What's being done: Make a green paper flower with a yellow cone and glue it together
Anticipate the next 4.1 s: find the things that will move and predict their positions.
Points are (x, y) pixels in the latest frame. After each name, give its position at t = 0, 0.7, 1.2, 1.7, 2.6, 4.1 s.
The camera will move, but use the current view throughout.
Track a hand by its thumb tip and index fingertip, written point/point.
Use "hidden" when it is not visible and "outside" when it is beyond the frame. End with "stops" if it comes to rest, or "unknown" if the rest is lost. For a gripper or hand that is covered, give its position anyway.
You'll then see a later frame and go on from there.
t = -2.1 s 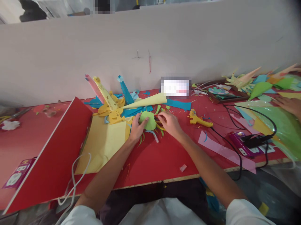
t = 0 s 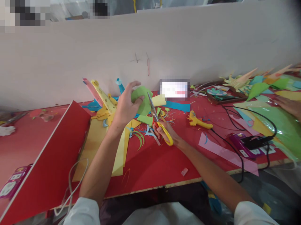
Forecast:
yellow and red handled scissors: (159, 123) (159, 121) (160, 121) (160, 121) (159, 121) (171, 118)
green paper petal cutout: (142, 100) (143, 100) (144, 101) (147, 102) (147, 102) (156, 112)
left hand: (142, 99)/(143, 85) (143, 97)/(142, 87) (144, 98)/(142, 88) (145, 99)/(144, 87) (145, 100)/(143, 87) (159, 108)/(157, 97)
right hand: (156, 127)/(155, 131) (161, 125)/(156, 134) (162, 123)/(156, 133) (161, 122)/(156, 133) (160, 123)/(157, 134) (156, 121)/(162, 123)

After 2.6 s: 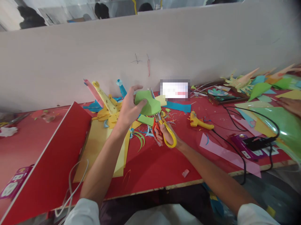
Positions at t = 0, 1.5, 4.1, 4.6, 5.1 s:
yellow and red handled scissors: (159, 122) (171, 119) (159, 123) (160, 122) (161, 121)
green paper petal cutout: (148, 103) (157, 112) (148, 93) stops
left hand: (146, 101)/(144, 88) (160, 109)/(158, 98) (147, 103)/(143, 103) (149, 101)/(146, 103) (146, 93)/(142, 99)
right hand: (160, 124)/(158, 134) (156, 122)/(163, 124) (155, 126)/(157, 131) (158, 124)/(158, 132) (161, 125)/(159, 135)

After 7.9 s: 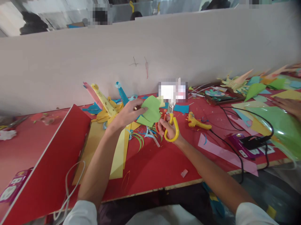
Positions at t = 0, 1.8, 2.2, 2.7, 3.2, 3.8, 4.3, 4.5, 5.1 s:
yellow and red handled scissors: (171, 116) (158, 124) (158, 122) (158, 122) stops
green paper petal cutout: (151, 109) (143, 102) (144, 103) (145, 104) (146, 104) (147, 105) stops
left hand: (147, 109)/(141, 111) (145, 104)/(142, 91) (148, 103)/(144, 94) (147, 103)/(144, 93) unknown
right hand: (160, 119)/(162, 128) (156, 128)/(155, 133) (161, 125)/(155, 136) (159, 125)/(155, 135) (159, 125)/(156, 135) (160, 126)/(156, 134) (159, 127)/(153, 131) (159, 126)/(153, 131) (159, 127)/(157, 135)

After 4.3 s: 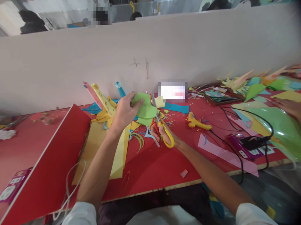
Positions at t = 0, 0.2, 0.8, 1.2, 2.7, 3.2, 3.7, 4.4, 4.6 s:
yellow and red handled scissors: (159, 123) (159, 124) (160, 124) (161, 124) (159, 119) (156, 116) (157, 113) (158, 119) (158, 119)
green paper petal cutout: (145, 106) (146, 106) (147, 107) (149, 107) (133, 97) (130, 98) (137, 98) (147, 105) (147, 105)
left hand: (143, 101)/(138, 103) (144, 100)/(139, 103) (144, 100)/(138, 104) (145, 102)/(138, 106) (129, 92)/(125, 97) (127, 93)/(123, 90) (134, 95)/(131, 91) (142, 99)/(145, 95) (142, 98)/(146, 96)
right hand: (159, 127)/(153, 131) (159, 127)/(153, 131) (159, 127)/(157, 135) (159, 125)/(157, 134) (161, 124)/(163, 121) (163, 124)/(162, 118) (161, 125)/(159, 116) (161, 120)/(160, 120) (165, 112)/(159, 114)

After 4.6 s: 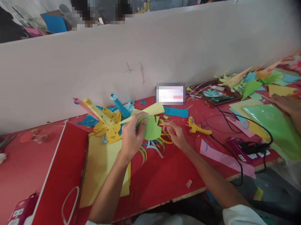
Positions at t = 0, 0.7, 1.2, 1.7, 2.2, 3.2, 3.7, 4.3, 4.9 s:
green paper petal cutout: (150, 128) (152, 122) (146, 127) (144, 132) (145, 129) (123, 183) (137, 179) (137, 176) (137, 176)
left hand: (144, 120)/(147, 116) (139, 120)/(139, 120) (134, 119)/(135, 124) (132, 122)/(134, 126) (134, 127)/(133, 137) (125, 183)/(131, 184) (137, 179)/(141, 181) (138, 175)/(139, 180) (137, 176)/(138, 182)
right hand: (167, 127)/(160, 127) (157, 110)/(159, 114) (150, 115)/(158, 123) (149, 122)/(156, 128) (153, 126)/(158, 131) (146, 198)/(143, 184) (187, 165)/(189, 171) (185, 162)/(187, 170) (188, 162)/(192, 172)

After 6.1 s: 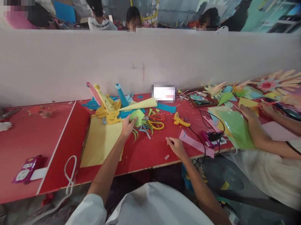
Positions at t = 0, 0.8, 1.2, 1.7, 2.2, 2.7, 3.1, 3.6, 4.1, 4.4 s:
green paper petal cutout: (137, 117) (142, 121) (145, 122) (145, 121) (138, 118) (139, 120) (139, 119) (146, 113) (140, 114) (142, 118)
green paper petal cutout: hidden hidden hidden hidden (147, 127) (147, 134) (147, 134) (147, 134) (147, 134) hidden
left hand: (138, 117)/(137, 117) (143, 119)/(141, 122) (143, 120)/(142, 121) (145, 122)/(142, 121) (133, 114)/(133, 121) (138, 117)/(136, 119) (140, 118)/(136, 119) (145, 122)/(142, 124) (146, 122)/(140, 125) (145, 122)/(140, 125)
right hand: (167, 138)/(170, 146) (147, 117)/(147, 116) (149, 119)/(148, 116) (148, 119)/(146, 115) (151, 118)/(148, 120) (143, 123)/(144, 124) (142, 124)/(143, 127) (147, 119)/(148, 122) (141, 125)/(142, 117) (140, 126)/(141, 115)

